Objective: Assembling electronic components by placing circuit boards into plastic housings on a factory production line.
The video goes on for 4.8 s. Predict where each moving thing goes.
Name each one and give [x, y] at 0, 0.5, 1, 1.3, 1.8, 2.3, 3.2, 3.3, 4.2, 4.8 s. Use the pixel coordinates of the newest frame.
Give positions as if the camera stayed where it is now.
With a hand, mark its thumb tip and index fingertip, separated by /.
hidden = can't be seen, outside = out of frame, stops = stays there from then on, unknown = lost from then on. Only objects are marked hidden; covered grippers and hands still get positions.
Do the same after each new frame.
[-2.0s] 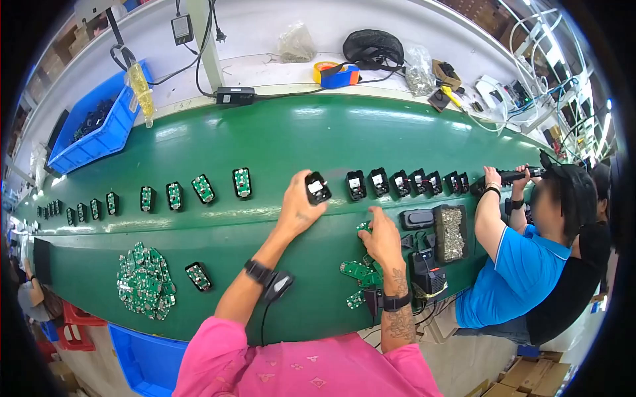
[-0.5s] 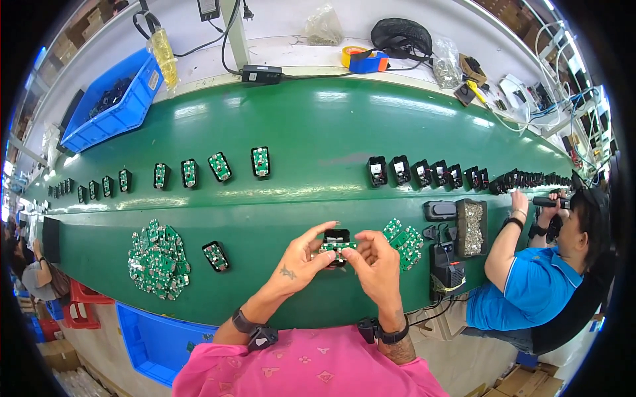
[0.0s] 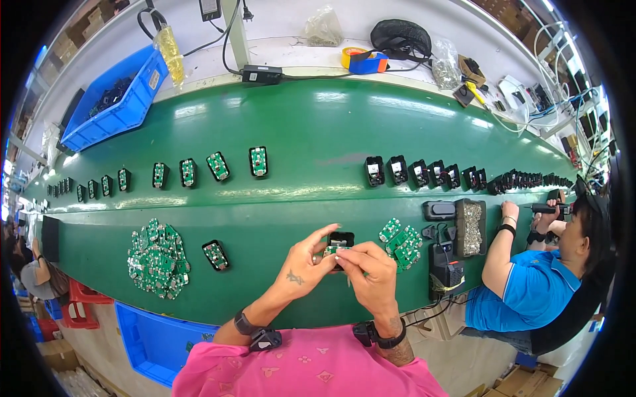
black plastic housing: [341, 243] [340, 243] [338, 245] [337, 248] [319, 237] [318, 246] [322, 245] [324, 246] [285, 187] [240, 165]
green circuit board: [336, 252] [337, 253] [337, 257] [337, 261] [323, 248] [320, 255] [322, 245] [324, 245] [285, 187] [240, 165]
black housing with circuit board: [218, 167] [218, 167] [218, 167] [218, 167] [218, 167] [218, 167] [218, 167] [218, 167] [218, 167] [254, 248]
left hand: [337, 255]/[336, 225] [338, 259]/[336, 226] [333, 263]/[332, 220] [331, 268]/[337, 225] [323, 253]/[318, 219] [325, 263]/[333, 230] [319, 253]/[324, 229] [321, 249]/[324, 228] [232, 196]/[212, 156] [255, 270]/[254, 227]
right hand: [342, 260]/[339, 251] [346, 256]/[346, 252] [348, 266]/[350, 264] [347, 268]/[349, 268] [345, 253]/[343, 251] [334, 259]/[334, 264] [331, 248]/[340, 258] [331, 247]/[335, 243] [296, 180]/[294, 170] [240, 161]/[248, 149]

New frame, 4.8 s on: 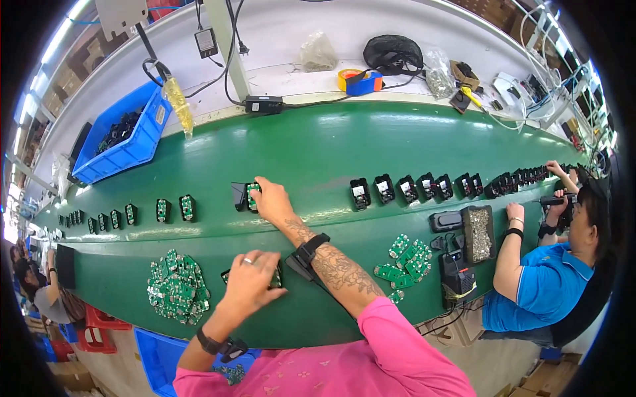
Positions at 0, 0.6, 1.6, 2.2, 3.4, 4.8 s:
black plastic housing: [253, 197] [238, 197] stops
green circuit board: [253, 197] [238, 196] stops
black housing with circuit board: [238, 196] [238, 195] [206, 199] stops
black plastic housing: [360, 193] [360, 193] [362, 202] [364, 255] [358, 267] [352, 272]
green circuit board: hidden [423, 263] [400, 246] [371, 263] [355, 271] [355, 276]
left hand: [277, 294]/[273, 253] [240, 212]/[239, 180] [367, 217]/[354, 183] [359, 272]/[365, 258] [358, 278]/[359, 250] [351, 283]/[360, 255]
right hand: [253, 192]/[259, 179] [426, 270]/[428, 261] [402, 247]/[403, 237] [378, 264]/[376, 258] [362, 270]/[360, 263] [362, 281]/[364, 281]

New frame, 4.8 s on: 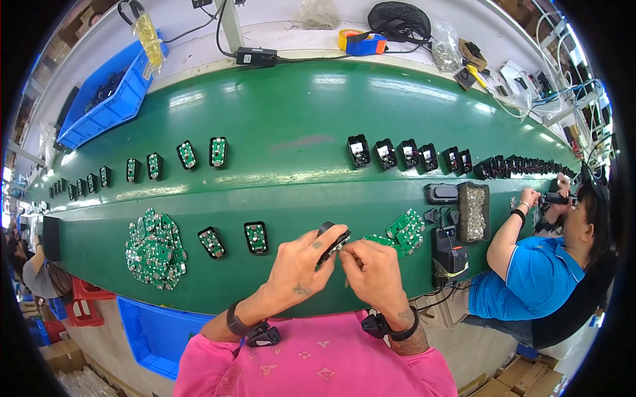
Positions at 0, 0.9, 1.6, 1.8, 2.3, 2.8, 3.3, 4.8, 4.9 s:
black housing with circuit board: [256, 237] [256, 237] [256, 237] [256, 237] [256, 237] [256, 237] [258, 237] [265, 149] [262, 150]
black plastic housing: [333, 241] [326, 239] [336, 233] [333, 233] [320, 228] [253, 153] [234, 154] stops
green circuit board: [336, 247] [338, 246] [336, 233] [333, 233] [320, 227] [253, 153] [234, 154] stops
left hand: [331, 254]/[344, 223] [341, 250]/[346, 220] [330, 243]/[339, 212] [330, 234]/[334, 212] [318, 224]/[319, 208] [254, 216]/[250, 202] [260, 236]/[253, 213] [264, 218]/[261, 203] [266, 218]/[263, 204]
right hand: [343, 253]/[346, 253] [365, 234]/[361, 244] [346, 236]/[352, 245] [342, 237]/[351, 242] [330, 223]/[330, 204] [258, 147]/[261, 136] [273, 239]/[276, 222] [276, 147]/[281, 137] [277, 152]/[282, 143]

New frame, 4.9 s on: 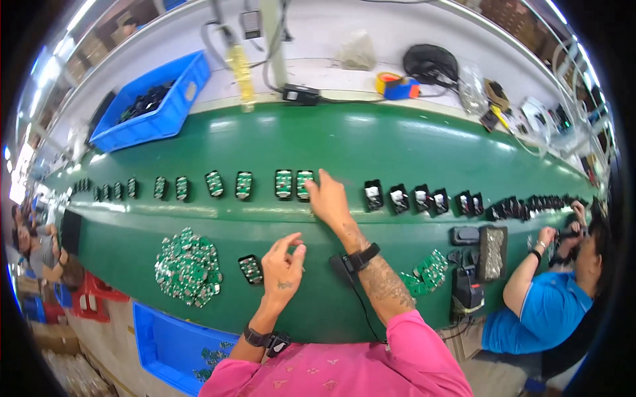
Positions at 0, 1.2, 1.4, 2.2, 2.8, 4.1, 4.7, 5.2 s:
black housing with circuit board: [305, 185] [282, 189] stops
black plastic housing: [373, 195] [332, 287] [338, 305] [342, 279] [338, 274] [367, 284] [371, 285] [375, 278]
green circuit board: hidden [408, 268] [370, 266] [353, 276] [344, 278] [363, 292] [365, 293] [371, 286]
left hand: [304, 247]/[301, 234] [342, 267]/[356, 267] [355, 287]/[360, 302] [365, 289]/[365, 264] [349, 287]/[353, 262] [359, 298]/[372, 264] stops
right hand: [315, 185]/[319, 177] [404, 270]/[408, 263] [374, 274]/[375, 255] [371, 286]/[364, 279] [366, 293]/[358, 283] [370, 300]/[373, 299] [372, 302]/[377, 301] [371, 296]/[374, 297]

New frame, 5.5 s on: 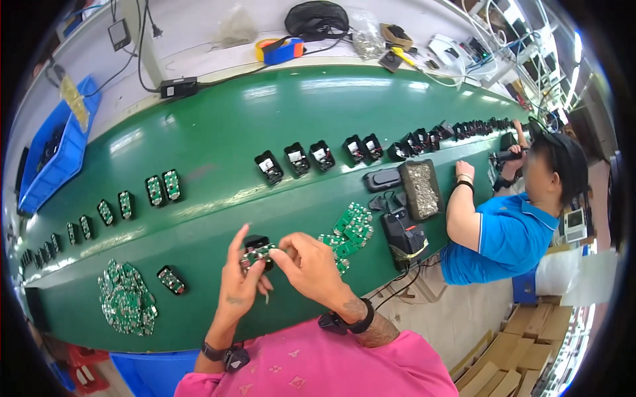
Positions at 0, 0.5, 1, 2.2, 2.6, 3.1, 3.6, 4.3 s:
black plastic housing: [257, 248] [256, 244] [266, 245] [257, 238] [246, 232] [241, 227] [262, 244] [259, 248]
left hand: [263, 266]/[256, 234] [263, 265]/[255, 233] [254, 254]/[259, 224] [255, 257]/[248, 221] [247, 255]/[240, 223] [243, 246]/[237, 220] [253, 254]/[255, 228] [253, 249]/[252, 231]
right hand: [274, 253]/[282, 255] [268, 256]/[264, 256] [269, 255]/[276, 259] [268, 248]/[276, 249] [265, 252]/[267, 233] [260, 258]/[264, 239] [265, 257]/[269, 255] [266, 245]/[276, 244]

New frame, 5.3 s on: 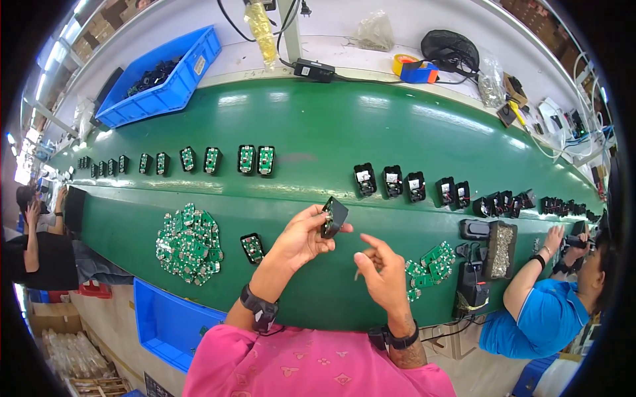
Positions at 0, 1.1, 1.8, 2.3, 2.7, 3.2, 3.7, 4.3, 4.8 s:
black plastic housing: [334, 217] [292, 162] stops
green circuit board: [327, 217] [292, 161] stops
black plastic housing: [365, 180] [369, 179] [386, 239] [380, 251] [384, 254] [390, 258] [388, 254] [389, 260] [382, 256]
green circuit board: hidden [407, 269] [369, 270] [367, 266] [370, 259] [361, 263] [375, 267] [378, 275] [375, 274]
left hand: [323, 209]/[332, 210] [355, 194]/[339, 162] [372, 258]/[382, 242] [370, 271]/[381, 236] [371, 272]/[375, 238] [369, 267]/[372, 239] [367, 274]/[376, 232] [366, 279]/[381, 239] [364, 280]/[375, 238]
right hand: [357, 256]/[361, 237] [407, 276]/[413, 262] [380, 272]/[383, 252] [377, 267]/[383, 254] [381, 263]/[385, 252] [374, 268]/[367, 263] [380, 279]/[382, 280] [382, 282]/[385, 284] [378, 282]/[379, 285]

